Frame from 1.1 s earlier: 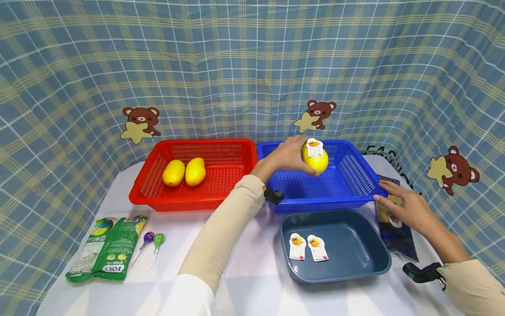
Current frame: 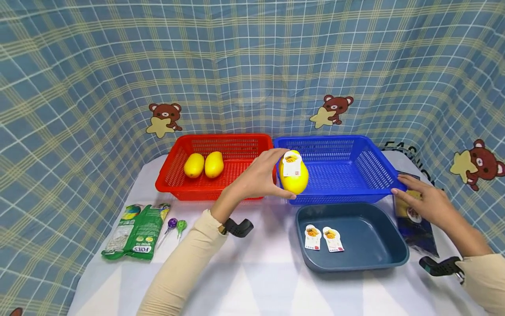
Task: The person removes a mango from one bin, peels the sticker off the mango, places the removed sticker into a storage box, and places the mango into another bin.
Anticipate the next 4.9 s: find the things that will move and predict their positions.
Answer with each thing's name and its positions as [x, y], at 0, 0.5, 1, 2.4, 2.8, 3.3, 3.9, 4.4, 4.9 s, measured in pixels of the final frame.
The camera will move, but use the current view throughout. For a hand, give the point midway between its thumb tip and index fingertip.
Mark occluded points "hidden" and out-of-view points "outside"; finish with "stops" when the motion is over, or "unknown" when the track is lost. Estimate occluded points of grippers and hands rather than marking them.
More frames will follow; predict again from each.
yellow mango: [294, 175] [283, 190] [274, 206] [271, 238] stops
white fruit label sticker: [292, 164] [281, 181] [270, 197] [270, 230] [270, 229] [270, 229] [269, 229] [268, 228] [297, 218]
left hand: [291, 173] [279, 190] [270, 206] [268, 238] stops
right hand: [394, 184] [394, 184] [394, 183] [394, 182] [384, 178] [329, 196] [279, 216] [273, 221] [306, 214]

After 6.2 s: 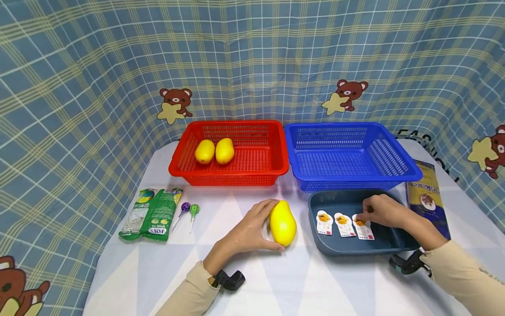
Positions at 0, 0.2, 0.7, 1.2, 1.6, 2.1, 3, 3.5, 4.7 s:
right hand: [360, 219] [359, 220] [359, 217] [356, 211] [352, 204] [344, 204] [322, 205] [309, 208] [285, 221]

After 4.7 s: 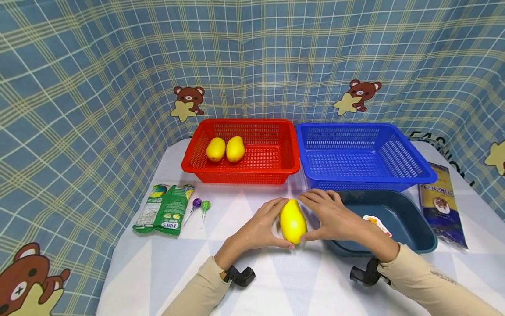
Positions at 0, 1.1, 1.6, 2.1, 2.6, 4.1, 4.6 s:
yellow mango: [293, 222] [292, 222] [291, 221] [290, 211] [288, 165] [251, 135] [250, 149]
left hand: [289, 223] [257, 180] [191, 158] [188, 162] stops
right hand: [296, 219] [290, 223] [289, 222] [289, 211] [288, 167] [249, 135] [248, 148]

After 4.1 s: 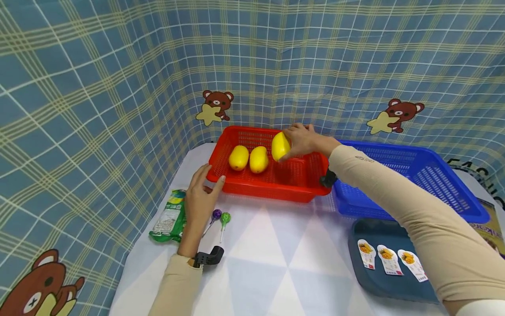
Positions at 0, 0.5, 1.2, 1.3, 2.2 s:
yellow mango: [281, 147] [278, 160] stops
right hand: [279, 146] [275, 159] [278, 157] [280, 153] [328, 165]

